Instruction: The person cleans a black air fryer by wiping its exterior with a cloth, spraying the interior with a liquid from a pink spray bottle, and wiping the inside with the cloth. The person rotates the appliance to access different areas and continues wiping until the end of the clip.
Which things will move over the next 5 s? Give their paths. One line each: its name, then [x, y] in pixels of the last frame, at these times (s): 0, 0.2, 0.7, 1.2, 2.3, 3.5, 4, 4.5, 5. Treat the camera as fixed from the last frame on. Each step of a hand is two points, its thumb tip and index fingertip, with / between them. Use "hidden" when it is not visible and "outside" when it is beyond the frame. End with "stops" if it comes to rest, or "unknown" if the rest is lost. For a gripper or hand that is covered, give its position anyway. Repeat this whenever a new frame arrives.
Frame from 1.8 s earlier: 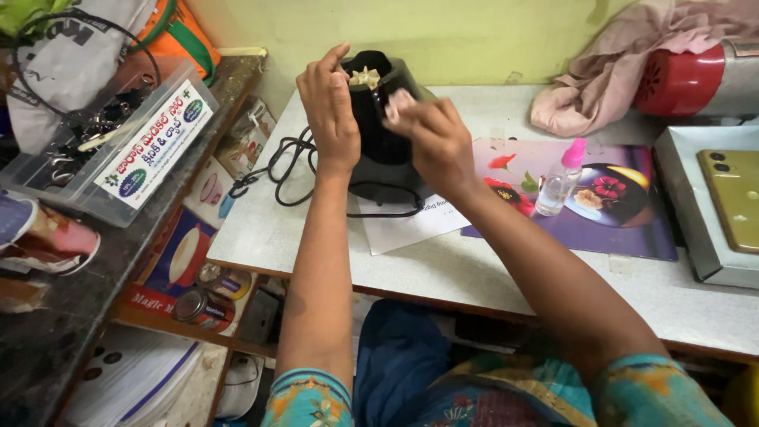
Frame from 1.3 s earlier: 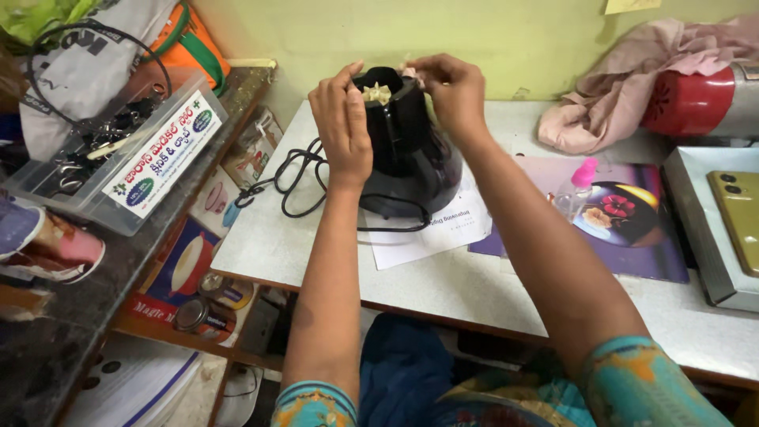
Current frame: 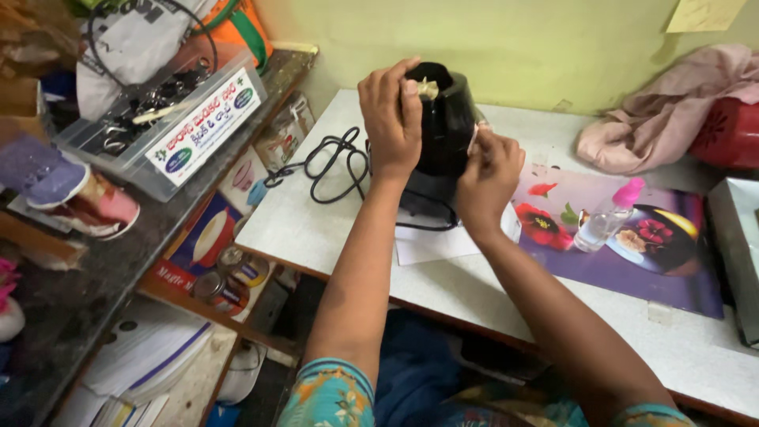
black appliance base with cord: [439, 136] [438, 138] [438, 154] [425, 156] [443, 160] [427, 155] [438, 156] stops
small pale pink cloth: [478, 133] [479, 137] [490, 148] [460, 113] [390, 150] [464, 127] [472, 116] [473, 109] [479, 130]
left hand: [412, 85]/[415, 63] [413, 84]/[418, 61] [460, 117]/[453, 81] [371, 120]/[405, 101] [346, 80]/[406, 107] [392, 88]/[409, 104] stops
right hand: [473, 148]/[478, 130] [438, 176]/[481, 137] [453, 192]/[494, 152] [467, 147]/[453, 120] [392, 181]/[389, 157] [459, 145]/[457, 123] [482, 111]/[486, 101] [472, 143]/[472, 104] [484, 136]/[477, 122]

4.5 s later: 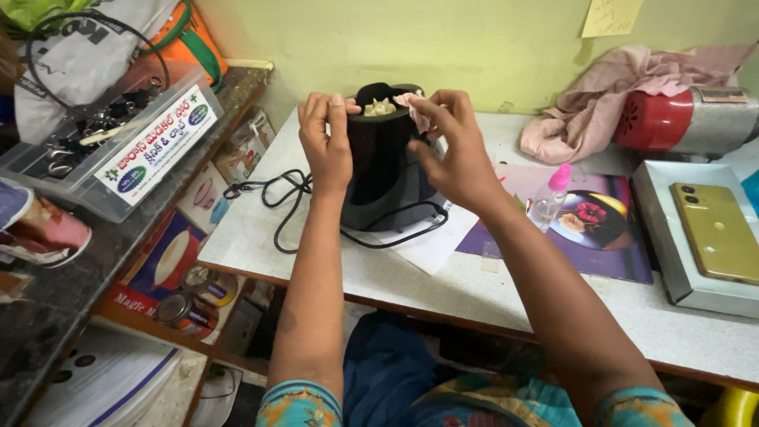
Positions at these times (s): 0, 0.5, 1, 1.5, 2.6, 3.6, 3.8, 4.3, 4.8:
small pale pink cloth: [414, 109] [423, 129] [458, 216] [477, 250] [395, 103] [370, 137] [332, 163] [345, 110] [420, 164]
left hand: [338, 97]/[354, 112] [342, 97]/[356, 109] [463, 246]/[445, 210] [429, 259]/[440, 251] [335, 105]/[347, 103] [296, 83]/[348, 86] [297, 85]/[352, 93] [294, 80]/[348, 89] [299, 78]/[342, 87]
right hand: [417, 140]/[412, 104] [428, 134]/[421, 121] [466, 223]/[465, 218] [498, 255]/[492, 258] [403, 99]/[402, 100] [393, 147]/[373, 133] [347, 190]/[341, 172] [373, 135]/[354, 124] [431, 169]/[426, 166]

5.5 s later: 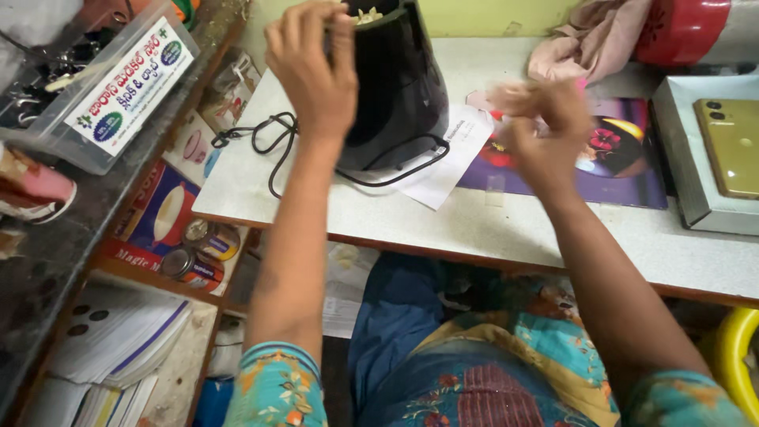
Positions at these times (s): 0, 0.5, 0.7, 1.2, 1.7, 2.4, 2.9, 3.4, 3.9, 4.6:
black appliance base with cord: [385, 89] [371, 88] [369, 88] [360, 95] [348, 92] [340, 94] [346, 92] [343, 91] [353, 91] [351, 90]
small pale pink cloth: [504, 104] [522, 150] [528, 162] [473, 203] [457, 220] [417, 170] [438, 168] [483, 161] [532, 154] [557, 144]
clear spray bottle with pink cap: [567, 113] [554, 124] [561, 122] [502, 160] [444, 157] [408, 106] [452, 125] [398, 172] [596, 109] hidden
left hand: [345, 20]/[338, 14] [424, 38]/outside [408, 34]/[388, 0] [298, 23]/[324, 34] [263, 11]/[302, 38] [259, 15]/[298, 40] [261, 14]/[300, 39] [264, 18]/[299, 42] [324, 52]/[312, 23] [327, 45]/[312, 21]
right hand: [526, 119]/[524, 122] [522, 144]/[593, 90] [532, 136]/[583, 92] [510, 162]/[503, 87] [418, 160]/[431, 82] [396, 107]/[390, 49] [436, 121]/[441, 70] [390, 173]/[376, 130] [566, 106]/[628, 67] [567, 133]/[615, 98]

